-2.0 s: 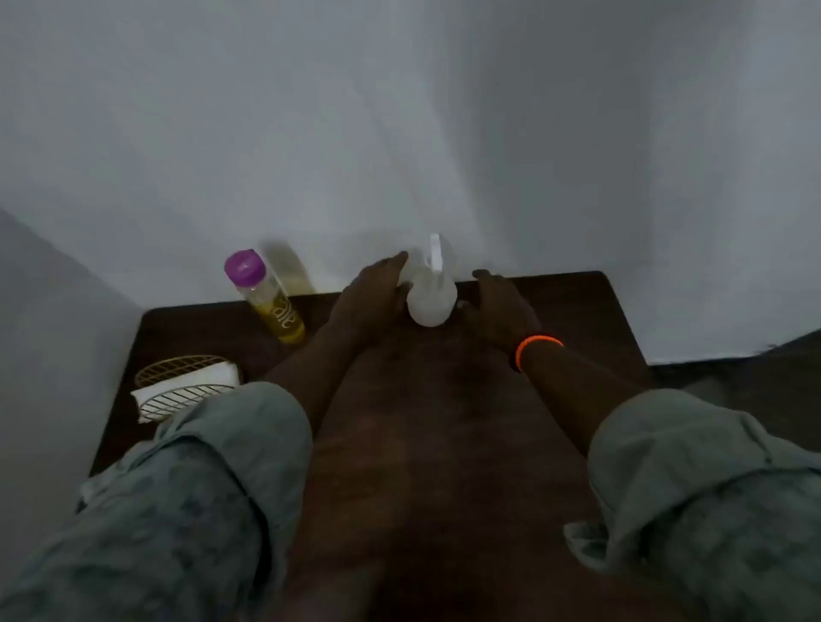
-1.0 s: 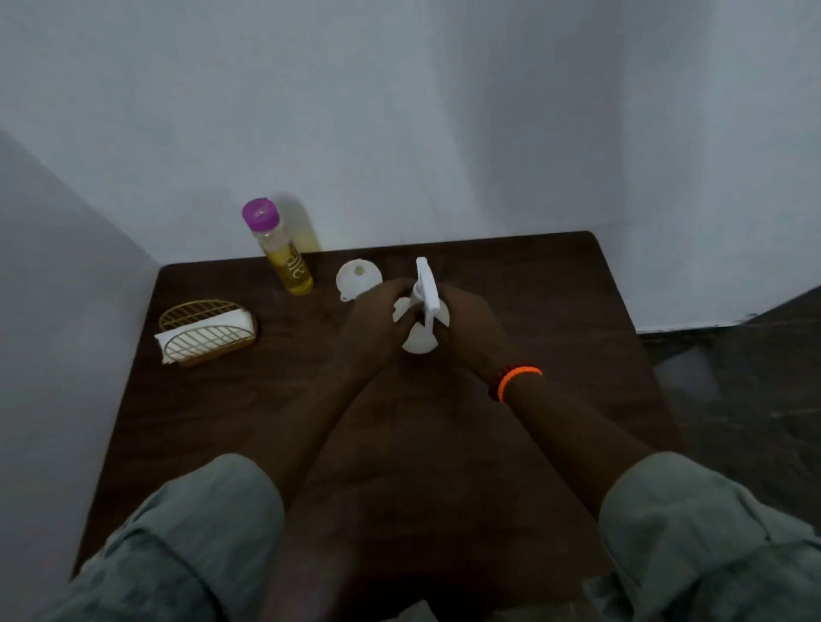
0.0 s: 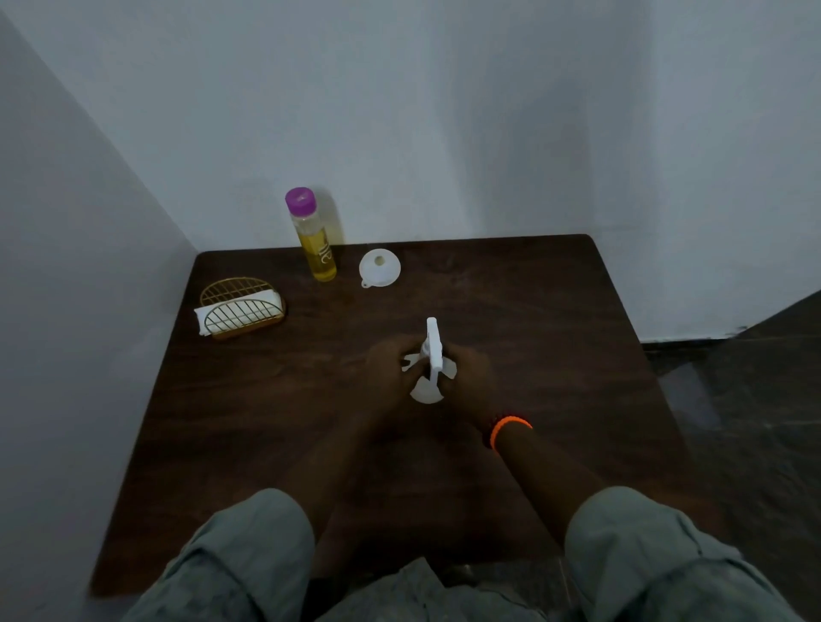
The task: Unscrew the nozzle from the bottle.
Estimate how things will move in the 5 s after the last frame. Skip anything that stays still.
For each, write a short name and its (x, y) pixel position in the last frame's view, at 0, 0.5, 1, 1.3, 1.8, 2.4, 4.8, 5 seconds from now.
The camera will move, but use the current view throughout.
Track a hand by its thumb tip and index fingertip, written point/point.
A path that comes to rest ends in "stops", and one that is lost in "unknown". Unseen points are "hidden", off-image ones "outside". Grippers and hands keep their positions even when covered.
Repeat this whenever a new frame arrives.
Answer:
translucent white spray bottle body: (428, 381) (429, 378) (428, 378) (426, 379) (425, 379) (424, 379) hidden (413, 371)
white trigger spray nozzle with tube: (434, 346) (432, 342) (433, 342) (431, 342) (433, 344) (433, 342) hidden (410, 399)

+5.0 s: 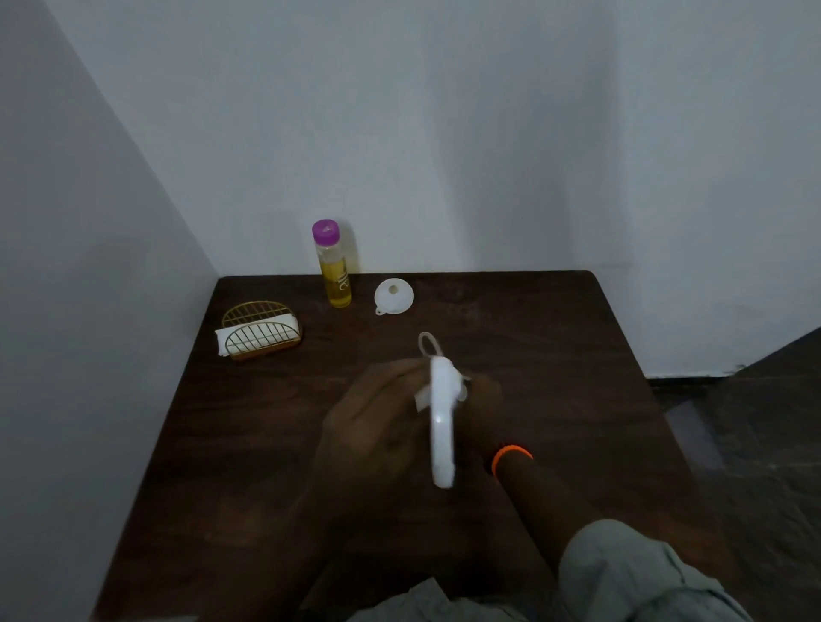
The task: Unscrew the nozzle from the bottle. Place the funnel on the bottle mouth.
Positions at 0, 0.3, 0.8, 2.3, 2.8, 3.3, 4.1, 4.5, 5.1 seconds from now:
white trigger spray nozzle with tube: (443, 413) (296, 389) (300, 448) (326, 472) stops
small white funnel: (394, 296) (394, 296) (394, 296) (394, 296) (394, 296) (398, 294) (449, 336) (452, 343) (447, 353)
left hand: (427, 413)/(422, 361) (325, 397)/(258, 344) (310, 459)/(304, 444) (366, 413)/(363, 405) (383, 318)/(373, 315) (385, 297)/(379, 296) (417, 335)/(425, 323) (421, 338)/(429, 329) (419, 353)/(423, 343)
right hand: (437, 390)/(450, 381) (430, 388)/(444, 374) (431, 389)/(443, 374) (470, 392)/(476, 358) (443, 311)/(442, 298) (419, 298)/(418, 283) (478, 322)/(478, 328) (482, 332)/(481, 337) (474, 341)/(473, 346)

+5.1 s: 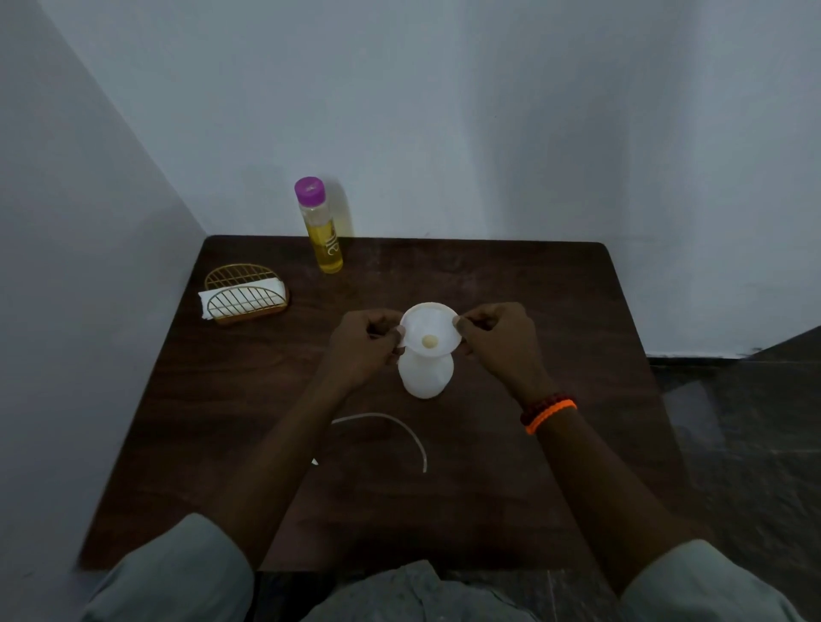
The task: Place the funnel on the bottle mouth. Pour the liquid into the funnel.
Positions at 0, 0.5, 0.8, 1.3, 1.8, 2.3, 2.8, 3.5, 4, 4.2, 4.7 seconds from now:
tall clear oil bottle: (323, 237) (323, 237) (323, 237) (323, 237) (327, 237) (340, 225) (354, 249) (357, 246) (360, 253) stops
purple bottle cap: (309, 191) (309, 191) (309, 191) (309, 191) (313, 192) (324, 154) (333, 174) (332, 167) (340, 170) (342, 168) (342, 176)
left hand: (399, 329)/(405, 318) (391, 321)/(391, 309) (356, 292)/(352, 283) (317, 222)/(279, 200) (327, 203)/(307, 185) (344, 167)/(324, 136) (356, 185)/(332, 155) (337, 189)/(301, 161) (345, 191)/(312, 151) (356, 189)/(326, 140) (361, 198)/(332, 145)
right hand: (459, 319)/(459, 323) (462, 289)/(467, 316) (434, 251)/(439, 268) (353, 256)/(360, 232) (318, 231)/(316, 219) (324, 222)/(327, 193) (338, 241)/(342, 216) (322, 230)/(349, 216) (331, 241)/(350, 217) (333, 238)/(349, 216) (333, 248)/(348, 219)

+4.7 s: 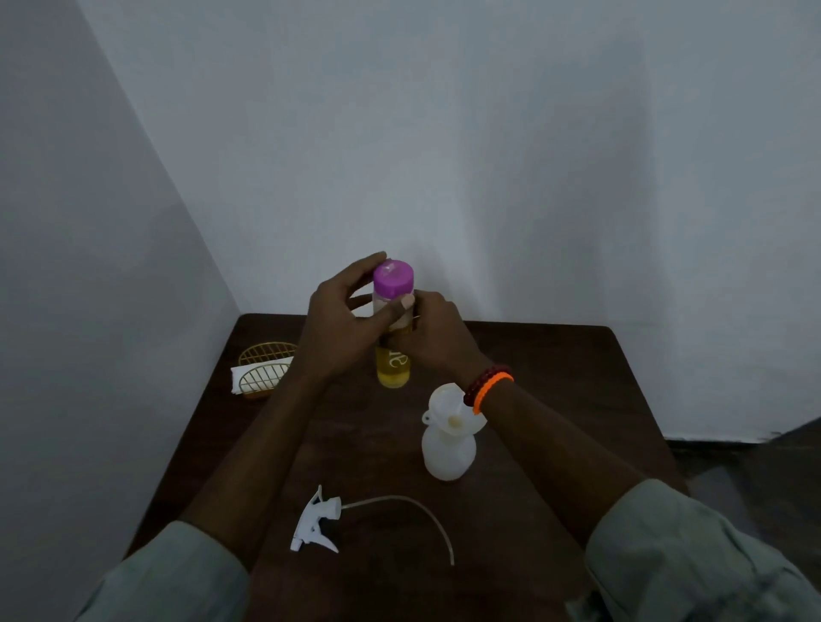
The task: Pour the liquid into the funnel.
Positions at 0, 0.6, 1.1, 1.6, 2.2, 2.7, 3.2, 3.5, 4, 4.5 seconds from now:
tall clear oil bottle: (393, 341) (394, 344) (398, 323) (416, 322) (448, 310) (517, 340) (521, 380) (523, 384) (526, 378) (527, 377)
purple bottle cap: (393, 278) (383, 282) (341, 321) (359, 425) (356, 422) (353, 419) hidden hidden hidden hidden
left hand: (408, 297)/(382, 252) (406, 297)/(383, 258) (360, 332)/(336, 301) (368, 437)/(355, 410) (387, 382)/(388, 380) (435, 405)/(435, 414) stops
right hand: (375, 335)/(387, 309) (373, 347)/(386, 317) (379, 334)/(393, 310) (401, 332)/(410, 310) (431, 319)/(444, 298) (499, 352)/(512, 327) (505, 403)/(499, 354) (511, 404)/(496, 357) (515, 401)/(494, 351) (519, 401)/(496, 354)

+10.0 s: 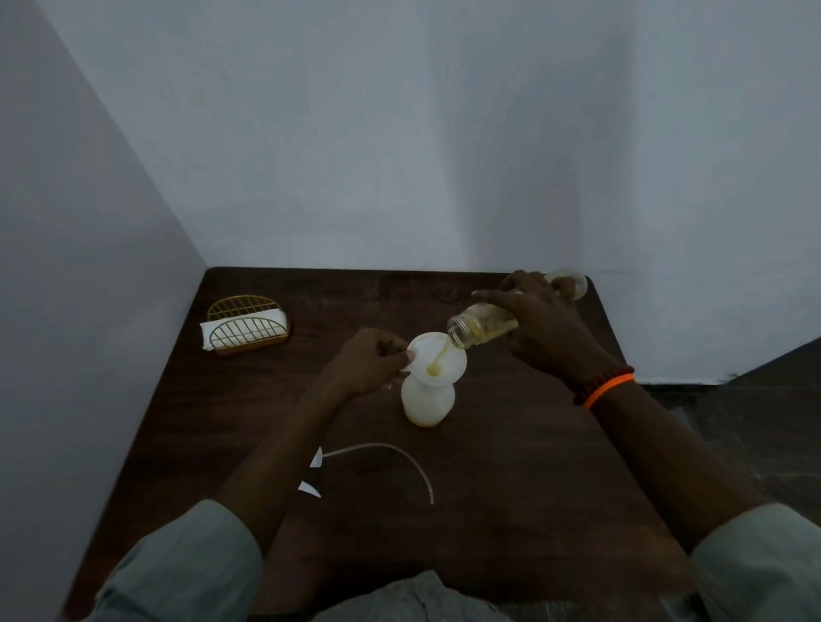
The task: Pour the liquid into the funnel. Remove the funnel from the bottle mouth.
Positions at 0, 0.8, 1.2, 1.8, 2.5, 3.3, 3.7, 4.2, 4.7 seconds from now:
tall clear oil bottle: (514, 310) (515, 309) (516, 308) (509, 320) (504, 337) (507, 339) (512, 341) (519, 346) (519, 353)
purple bottle cap: hidden hidden hidden hidden (337, 378) (342, 378) (347, 327) (527, 293) (535, 307)
left hand: (410, 353)/(411, 354) (410, 353)/(412, 354) (411, 353)/(413, 355) (411, 354)/(413, 355) (332, 370)/(328, 359) (348, 390)/(327, 357) (364, 339)/(345, 319) (535, 321)/(529, 268) (545, 332)/(549, 280)
right hand: (510, 330)/(480, 289) (506, 333)/(481, 292) (506, 333)/(480, 291) (503, 343)/(475, 302) (486, 352)/(493, 324) (488, 354)/(500, 323) (492, 355)/(505, 324) (500, 353)/(513, 321) (497, 358)/(514, 327)

